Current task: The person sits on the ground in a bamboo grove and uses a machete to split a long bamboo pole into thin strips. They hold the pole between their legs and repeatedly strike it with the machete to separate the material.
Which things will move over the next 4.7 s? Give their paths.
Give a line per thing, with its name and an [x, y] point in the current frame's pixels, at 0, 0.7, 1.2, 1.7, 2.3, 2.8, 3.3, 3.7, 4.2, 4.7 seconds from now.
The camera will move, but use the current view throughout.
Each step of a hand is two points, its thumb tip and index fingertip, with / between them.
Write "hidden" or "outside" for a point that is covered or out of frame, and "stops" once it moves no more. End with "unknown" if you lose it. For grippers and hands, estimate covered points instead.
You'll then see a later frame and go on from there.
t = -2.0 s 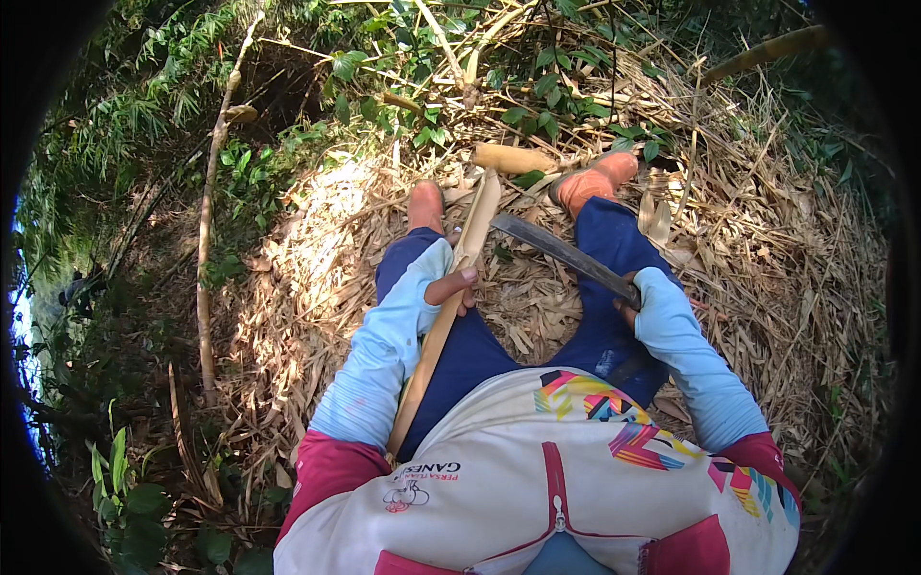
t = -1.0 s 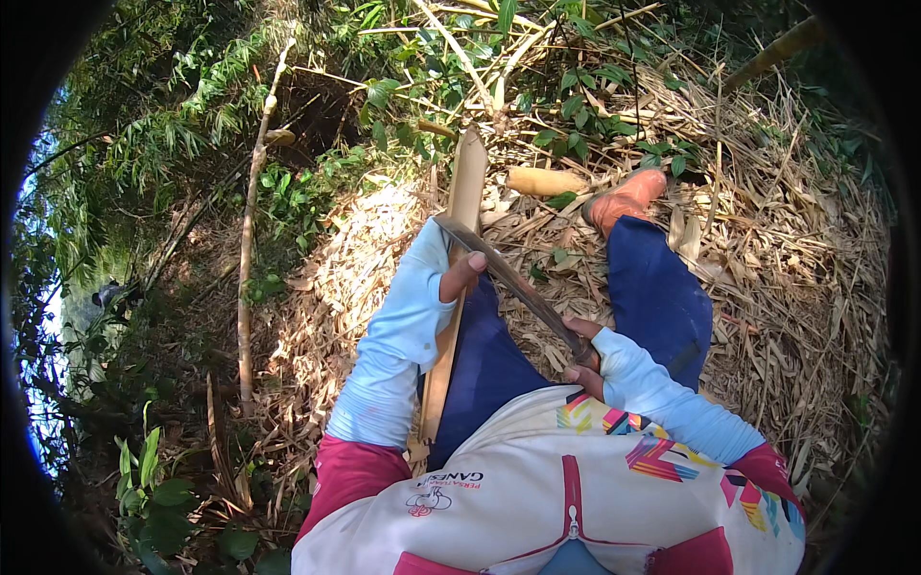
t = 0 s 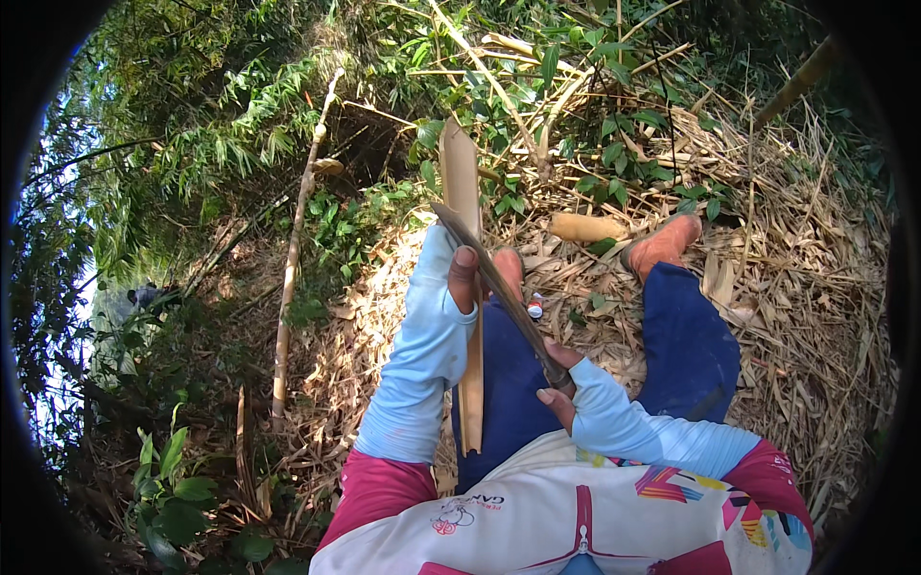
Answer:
split bamboo piece with pointed tip: [469, 285] [475, 295] [478, 297] [477, 306] [483, 309] [503, 301] [512, 296] [488, 292] [475, 294] [454, 298]
machete: [518, 312] [498, 293] [498, 293] [489, 297] [493, 296] [503, 253] [574, 252] [596, 262] [591, 266] [596, 276]
left hand: [473, 240]/[473, 208] [453, 224]/[469, 235] [449, 234]/[462, 241] [451, 236]/[461, 237] [455, 239]/[465, 247] [486, 235]/[501, 250] [495, 238]/[514, 249] [461, 228]/[495, 242] [435, 223]/[474, 227] [403, 210]/[439, 195]
right hand: [547, 395]/[551, 346] [520, 375]/[526, 326] [516, 378]/[523, 325] [506, 375]/[513, 320] [509, 375]/[519, 324] [512, 336]/[525, 289] [570, 316]/[580, 282] [596, 330]/[606, 294] [592, 345]/[602, 303] [603, 360]/[614, 320]

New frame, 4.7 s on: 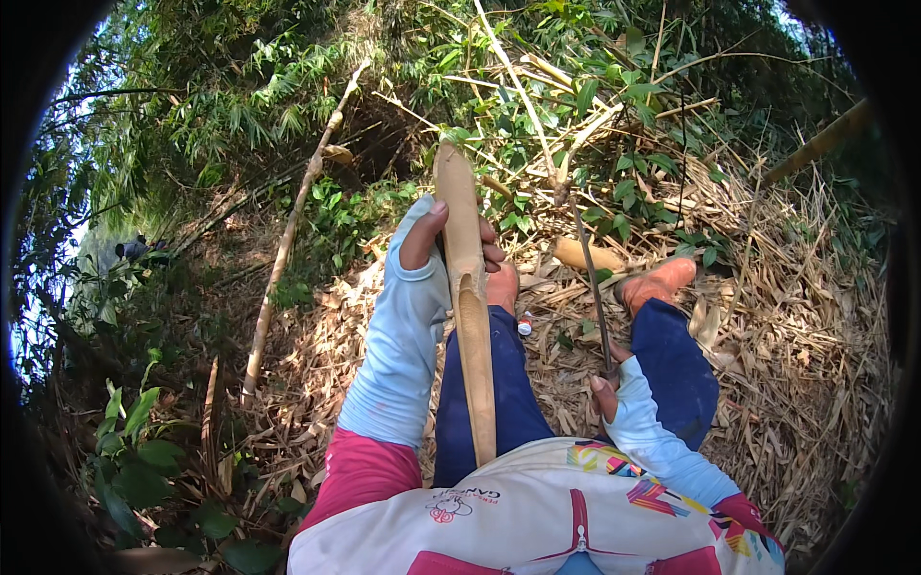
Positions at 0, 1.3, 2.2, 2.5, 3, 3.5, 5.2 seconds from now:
split bamboo piece with pointed tip: [469, 298] [506, 308] [492, 315] [485, 320] [491, 324] [486, 322] [501, 313]
machete: [596, 299] [598, 317] [579, 290] [564, 287] [571, 285] [559, 275] [607, 232]
left hand: [437, 204]/[470, 197] [537, 283]/[521, 262] [510, 255]/[504, 258] [503, 253]/[490, 255] [510, 246]/[494, 246] [504, 239]/[491, 239] [517, 212]/[509, 208]
right hand: [593, 379]/[606, 343] [652, 397]/[645, 355] [643, 356]/[624, 320] [627, 353]/[607, 316] [634, 351]/[615, 313] [628, 343]/[609, 303] [647, 306]/[644, 258]

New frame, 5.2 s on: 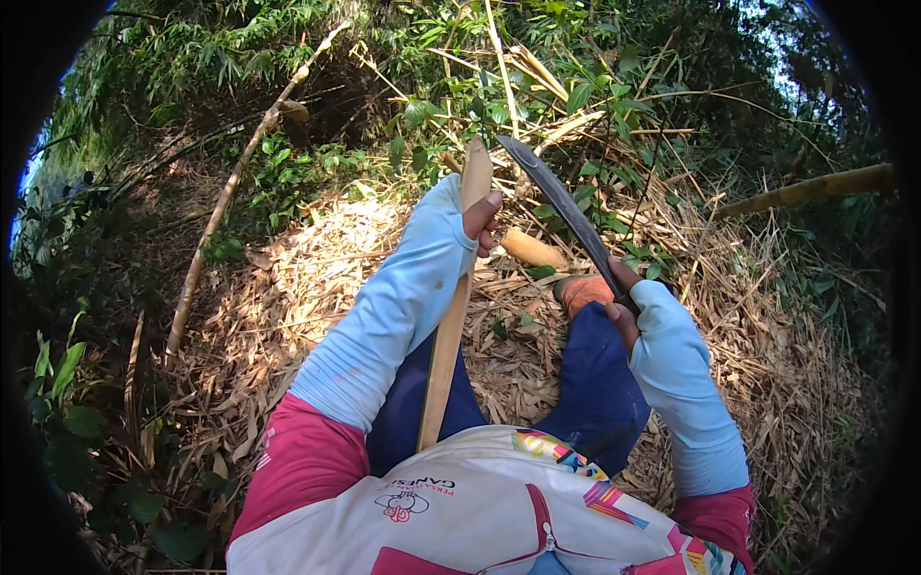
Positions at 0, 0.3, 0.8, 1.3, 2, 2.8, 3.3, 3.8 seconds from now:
split bamboo piece with pointed tip: [458, 295] [442, 293] [390, 290] [353, 221] [479, 281] [473, 328] [493, 325] [492, 327]
machete: [583, 230] [587, 312] [557, 339] [567, 335] [612, 309] [490, 346] [466, 339] [464, 336]
left hand: [493, 193]/[482, 188] [473, 189]/[469, 184] [349, 154]/[403, 158] [226, 123]/[276, 107] [458, 256]/[446, 247] [446, 313]/[447, 327] [470, 322]/[468, 342] [466, 319]/[464, 339]
right hand: [611, 308]/[616, 262] [595, 329]/[597, 330] [560, 373]/[558, 359] [566, 373]/[568, 351] [579, 359]/[603, 330] [495, 389]/[506, 382] [484, 386]/[491, 381] [488, 379]/[494, 373]

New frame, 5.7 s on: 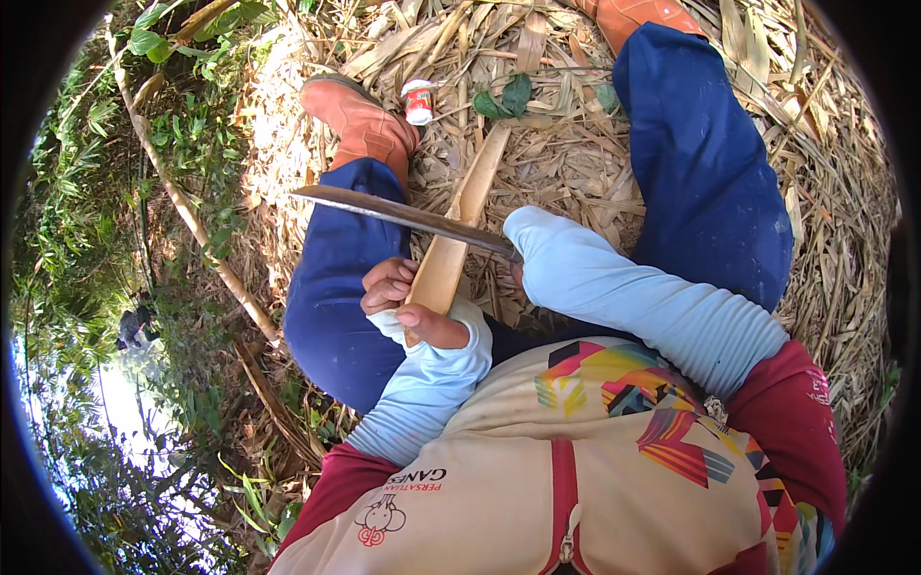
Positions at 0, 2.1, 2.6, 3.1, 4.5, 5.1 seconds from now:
left hand: [402, 328]/[395, 297] [423, 312]/[415, 295] [423, 281]/[420, 290] [437, 271]/[428, 279] [412, 274]/[412, 281] [413, 264]/[412, 275]

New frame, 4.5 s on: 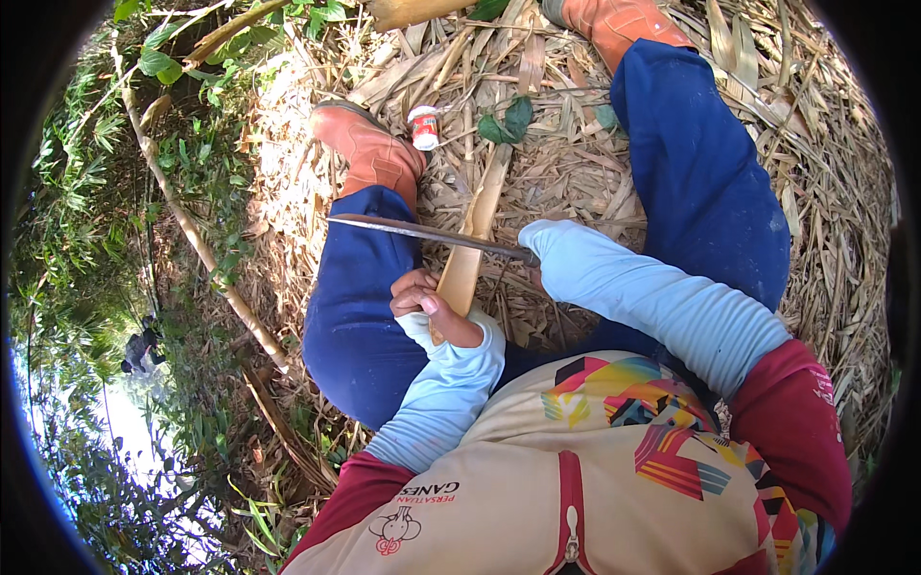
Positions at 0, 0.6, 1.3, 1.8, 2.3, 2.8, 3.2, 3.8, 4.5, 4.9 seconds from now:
split bamboo piece with pointed tip: [468, 249] [466, 250] [470, 246] [470, 240] [469, 236] [428, 221] [425, 205] [410, 211] [359, 221] [347, 216]
machete: [450, 239] [447, 238] [446, 226] [465, 210] [483, 190] [471, 182] [504, 175] [545, 180] [513, 157] [491, 146]
left hand: [426, 293]/[425, 300] [426, 282]/[425, 294] [426, 282]/[426, 294] [428, 281]/[427, 291] [420, 280]/[421, 288] [354, 258]/[385, 252] [353, 221]/[383, 226] [339, 221]/[368, 228] [257, 276]/[295, 258] [255, 276]/[290, 254]
right hand: [540, 261]/[541, 256] [531, 254]/[532, 249] [531, 269]/[533, 253] [530, 255]/[535, 246] [535, 234]/[541, 230] [526, 216]/[530, 219] [543, 212]/[553, 212] [561, 210]/[572, 206] [548, 203]/[559, 199] [533, 192]/[543, 191]

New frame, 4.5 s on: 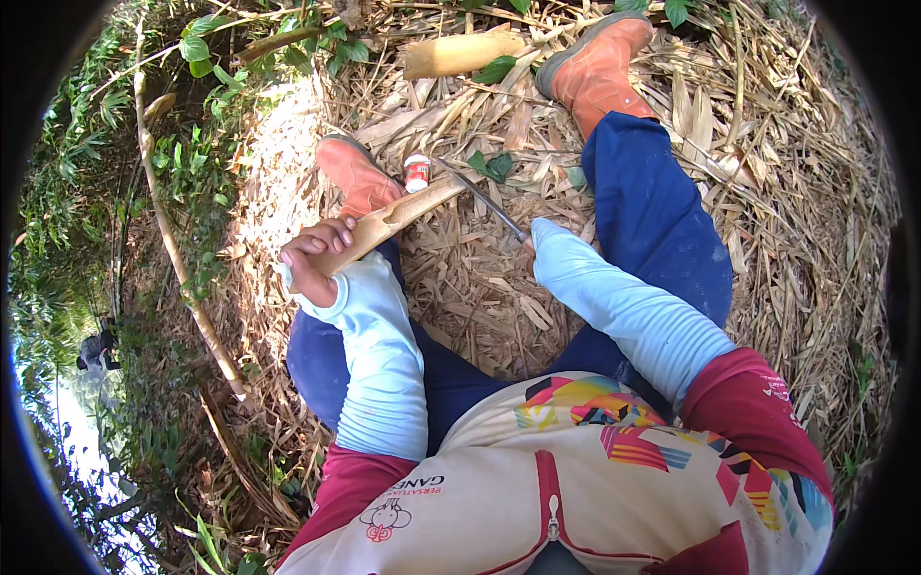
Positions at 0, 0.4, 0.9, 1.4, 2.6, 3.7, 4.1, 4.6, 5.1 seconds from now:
machete: [494, 207] [476, 195] [454, 189] [497, 183] [412, 187] [373, 216] [348, 235] [377, 210] [380, 207]
left hand: [275, 258]/[312, 250] [268, 261]/[305, 248] [271, 263]/[304, 256] [278, 255]/[306, 248] [265, 270]/[300, 240] [285, 293]/[316, 250] [293, 309]/[325, 260] [312, 316]/[332, 265] [309, 318]/[334, 266]
right hand: [520, 249]/[529, 247] [507, 239]/[517, 239] [507, 237]/[514, 230] [519, 226]/[533, 222] [466, 258]/[476, 241] [448, 277]/[454, 250] [439, 287]/[441, 255] [446, 277]/[452, 259] [448, 276]/[458, 263]

